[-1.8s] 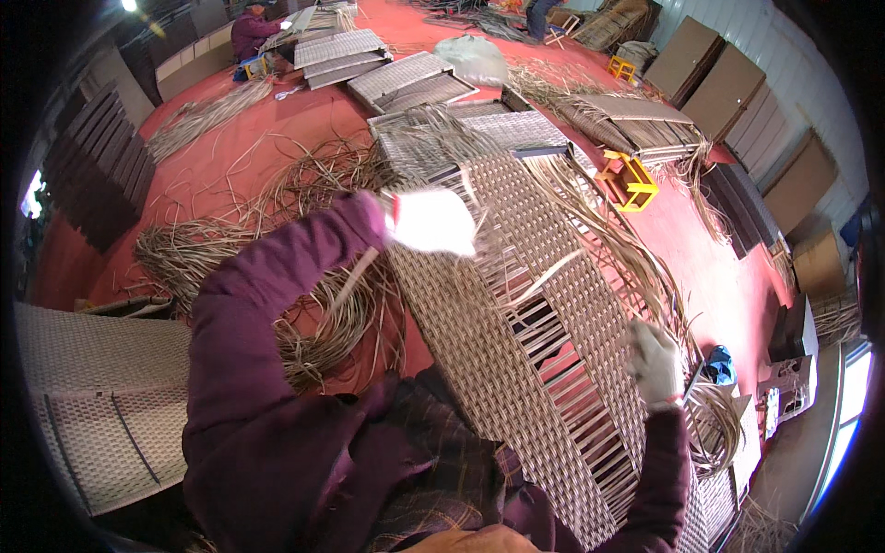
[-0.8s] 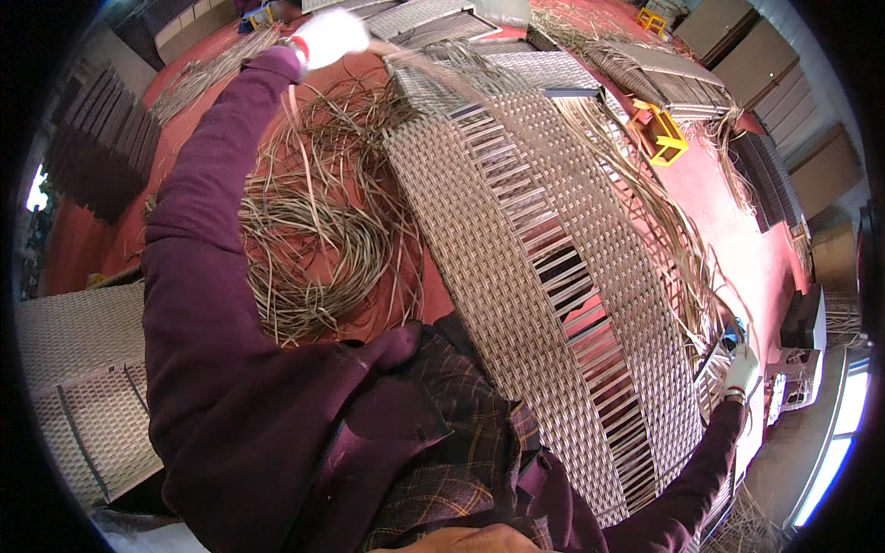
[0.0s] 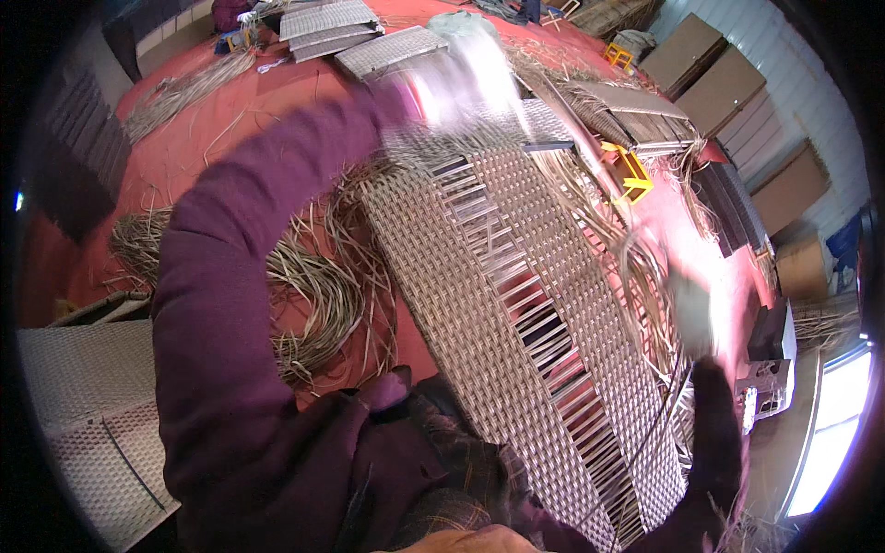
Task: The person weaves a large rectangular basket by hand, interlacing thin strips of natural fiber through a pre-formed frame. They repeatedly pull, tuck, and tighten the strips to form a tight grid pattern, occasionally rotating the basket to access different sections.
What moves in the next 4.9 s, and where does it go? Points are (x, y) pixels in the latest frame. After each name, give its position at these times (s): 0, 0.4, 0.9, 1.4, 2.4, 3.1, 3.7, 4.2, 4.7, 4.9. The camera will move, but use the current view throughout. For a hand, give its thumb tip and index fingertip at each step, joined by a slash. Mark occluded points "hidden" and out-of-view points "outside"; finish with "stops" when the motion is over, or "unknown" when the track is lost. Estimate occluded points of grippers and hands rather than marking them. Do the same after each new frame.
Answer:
long tan weaving strip: (581, 131) (457, 112) (455, 172) (462, 187) (475, 215) (479, 226) (484, 234) (495, 251) (472, 237) (472, 222)
long tan weaving strip: hidden hidden hidden hidden hidden hidden hidden (373, 336) (323, 281) (304, 181)
left hand: (507, 133)/(512, 124) (384, 129)/(377, 128) (465, 166)/(470, 188) (405, 105)/(414, 121) (424, 140)/(418, 142) (464, 274)/(473, 259) (300, 270)/(300, 272) (381, 381)/(381, 382) (328, 296)/(328, 295) (311, 228)/(319, 225)
right hand: (671, 280)/(664, 267) (526, 132)/(528, 129) (465, 198)/(459, 209) (519, 257)/(513, 265) (532, 284)/(528, 290) (518, 281)/(510, 289) (528, 291)/(520, 288) (553, 317)/(547, 322) (537, 304)/(529, 312) (532, 287)/(521, 291)

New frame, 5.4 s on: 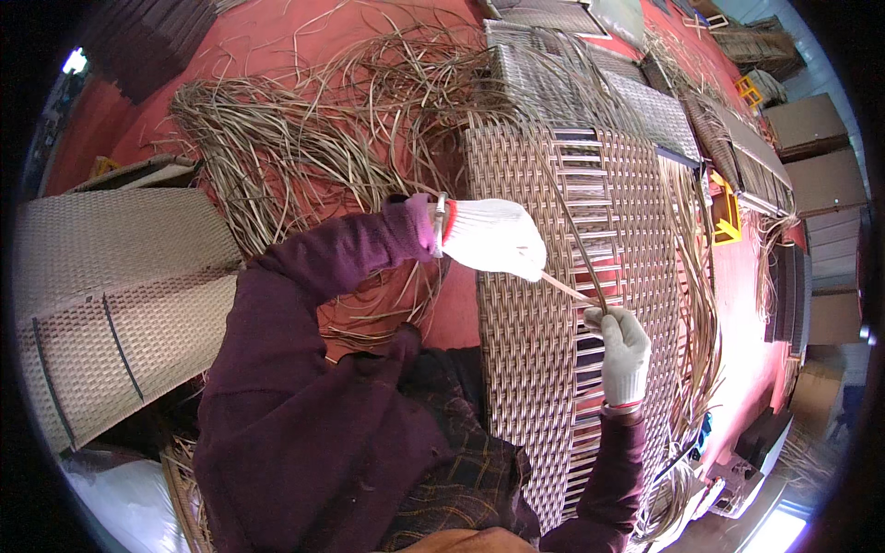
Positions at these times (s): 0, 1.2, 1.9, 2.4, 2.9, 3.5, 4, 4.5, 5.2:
long tan weaving strip: (567, 214) (539, 181) (545, 195) (542, 192) (552, 291) (533, 87) (567, 115) (572, 124) (575, 133)
long tan weaving strip: (567, 289) (606, 287) (584, 296) (567, 280) (552, 291) (533, 87) (567, 115) (572, 124) (574, 135)
left hand: (532, 284)/(521, 270) (582, 277)/(587, 277) (571, 307)/(563, 296) (564, 290)/(560, 281) (541, 299)/(547, 290) (523, 81)/(515, 80) (558, 107)/(563, 109) (564, 117)/(568, 118) (564, 126)/(561, 126)
right hand: (609, 316)/(596, 312) (613, 311)/(621, 296) (594, 294)/(593, 290) (569, 302)/(570, 290) (563, 314)/(552, 321) (591, 162)/(583, 154) (581, 127)/(574, 136) (584, 131)/(585, 137) (593, 138)/(577, 130)

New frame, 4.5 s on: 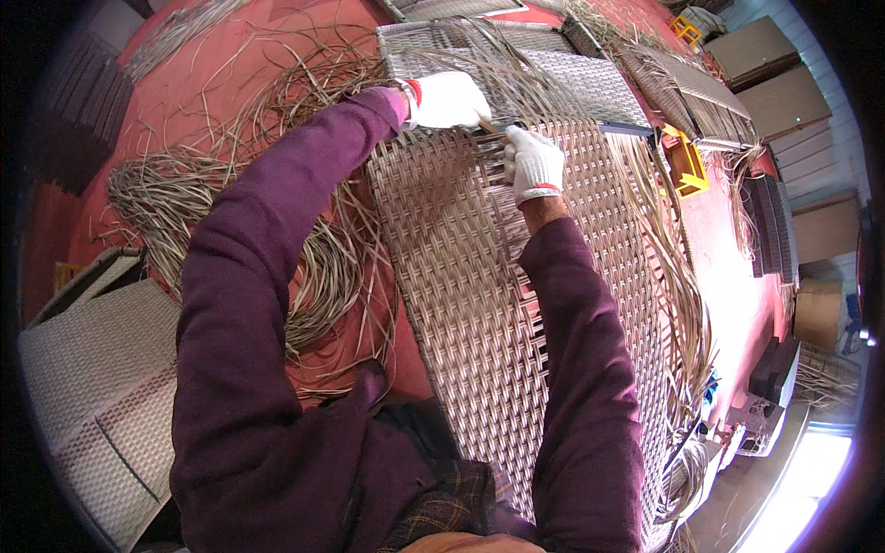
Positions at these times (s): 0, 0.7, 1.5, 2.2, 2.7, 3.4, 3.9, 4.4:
long tan weaving strip: (489, 127) (491, 142) (486, 184) (508, 204) (552, 195) (524, 207) (465, 107) (473, 116)
long tan weaving strip: (489, 127) (491, 145) (399, 220) (495, 239) (438, 192) (524, 207) (465, 107) (473, 116)
left hand: (477, 123)/(485, 120) (476, 138)/(475, 136) (501, 254)/(528, 237) (452, 214)/(466, 205) (296, 153)/(287, 158) (508, 211)/(526, 199) (463, 102)/(459, 102) (465, 111)/(460, 105)
right hand: (506, 131)/(509, 138) (513, 144)/(493, 138) (537, 255)/(517, 254) (542, 268)/(531, 271) (579, 259)/(570, 261) (524, 214)/(513, 219) (520, 151)/(511, 142) (502, 138)/(494, 132)

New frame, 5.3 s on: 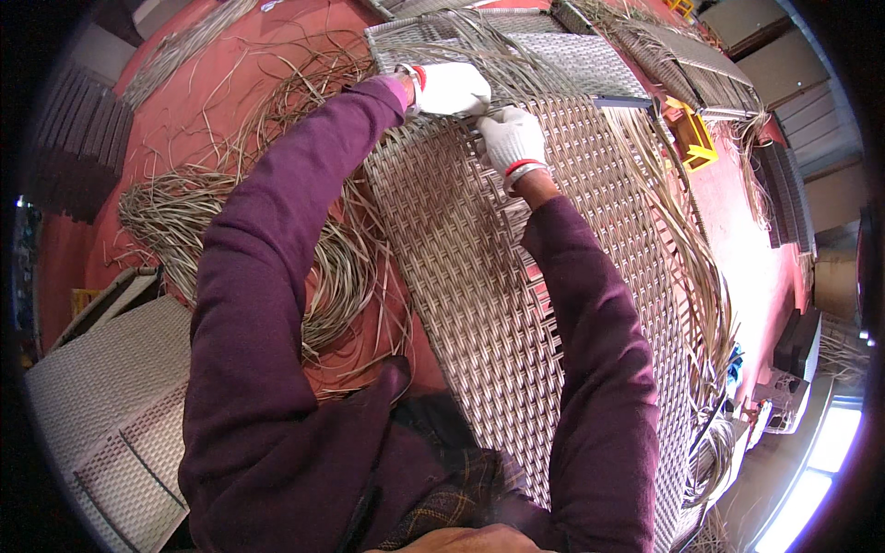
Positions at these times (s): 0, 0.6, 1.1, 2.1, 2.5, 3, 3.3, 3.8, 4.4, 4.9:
long tan weaving strip: (484, 113) (514, 136) (504, 143) (528, 172) (524, 207) (563, 225) (543, 251) (529, 209) (523, 218) (524, 229)
long tan weaving strip: (484, 113) (514, 136) (504, 143) (528, 172) (524, 207) (563, 225) (543, 251) (524, 210) (519, 218) (520, 230)
left hand: (480, 111)/(481, 106) (509, 128)/(514, 132) (499, 137)/(499, 134) (519, 157)/(535, 147) (510, 195)/(515, 192) (548, 223)/(561, 211) (533, 244)/(535, 238) (562, 277)/(573, 269) (554, 288)/(562, 283) (445, 101)/(456, 95)
right hand: (484, 122)/(486, 122) (520, 140)/(511, 143) (498, 147)/(496, 156) (524, 185)/(516, 190) (549, 226)/(538, 221) (567, 237)/(553, 243) (558, 265)/(544, 262) (571, 279)/(558, 285) (565, 297)/(560, 306) (580, 335)/(572, 348)

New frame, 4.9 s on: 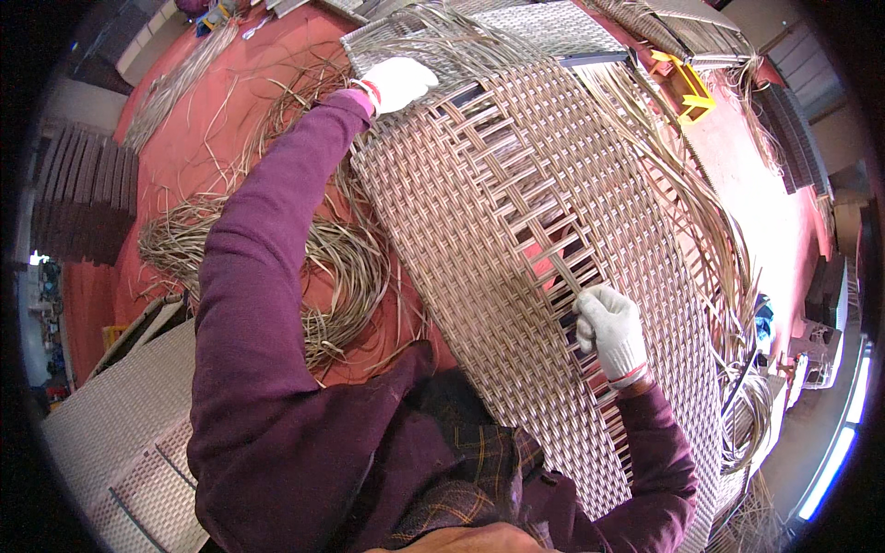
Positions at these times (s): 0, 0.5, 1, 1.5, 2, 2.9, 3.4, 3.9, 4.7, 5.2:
long tan weaving strip: (512, 196) (499, 186) (516, 206) (492, 159) (506, 185) (508, 202) (527, 224) (552, 255) (583, 300) (573, 293)
long tan weaving strip: (507, 198) (494, 187) (513, 208) (489, 161) (502, 187) (504, 204) (523, 226) (548, 256) (580, 301) (570, 294)
left hand: (421, 91)/(430, 83) (374, 25)/(371, 29) (603, 19)/(600, 1) (558, 254)/(575, 243) (542, 261)/(551, 253) (560, 262)/(565, 253) (556, 301)/(555, 298) (596, 330)/(618, 321) (611, 368)/(627, 361) (602, 364)/(612, 356)
right hand: (582, 293)/(576, 307) (573, 295)/(565, 308) (572, 294)/(561, 305) (598, 289)/(581, 285) (584, 292)/(568, 285) (574, 280)/(572, 296) (594, 330)/(585, 313) (614, 342)/(603, 349) (633, 386)/(622, 398) (604, 374)/(594, 389)

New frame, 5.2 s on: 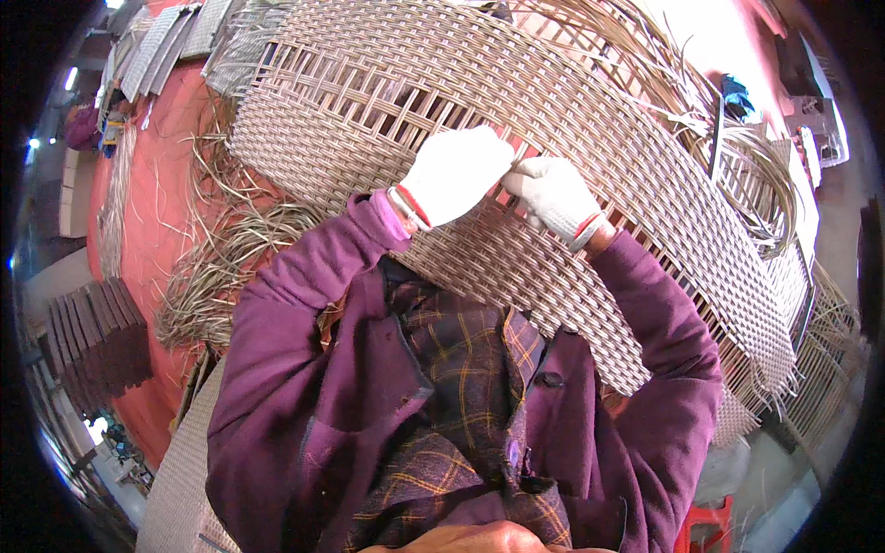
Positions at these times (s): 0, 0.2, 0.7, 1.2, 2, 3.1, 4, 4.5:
long tan weaving strip: (415, 122) (429, 126) (440, 131) (466, 146) (503, 167) (490, 157) (679, 301) (666, 268)
long tan weaving strip: (412, 124) (427, 128) (438, 134) (464, 149) (500, 169) (487, 161) (677, 303) (665, 270)
left hand: (498, 169)/(505, 157) (523, 186)/(534, 173) (520, 192)/(527, 182) (543, 214)/(543, 206) (584, 241)/(591, 233) (659, 297)/(657, 291) (675, 298)/(674, 289) (652, 275)/(652, 267)
right hand: (509, 179)/(511, 200) (545, 190)/(544, 210) (540, 206)/(532, 204) (587, 232)/(574, 222) (595, 249)/(586, 248) (674, 292)/(669, 307) (687, 317)/(681, 308) (662, 300)/(656, 280)

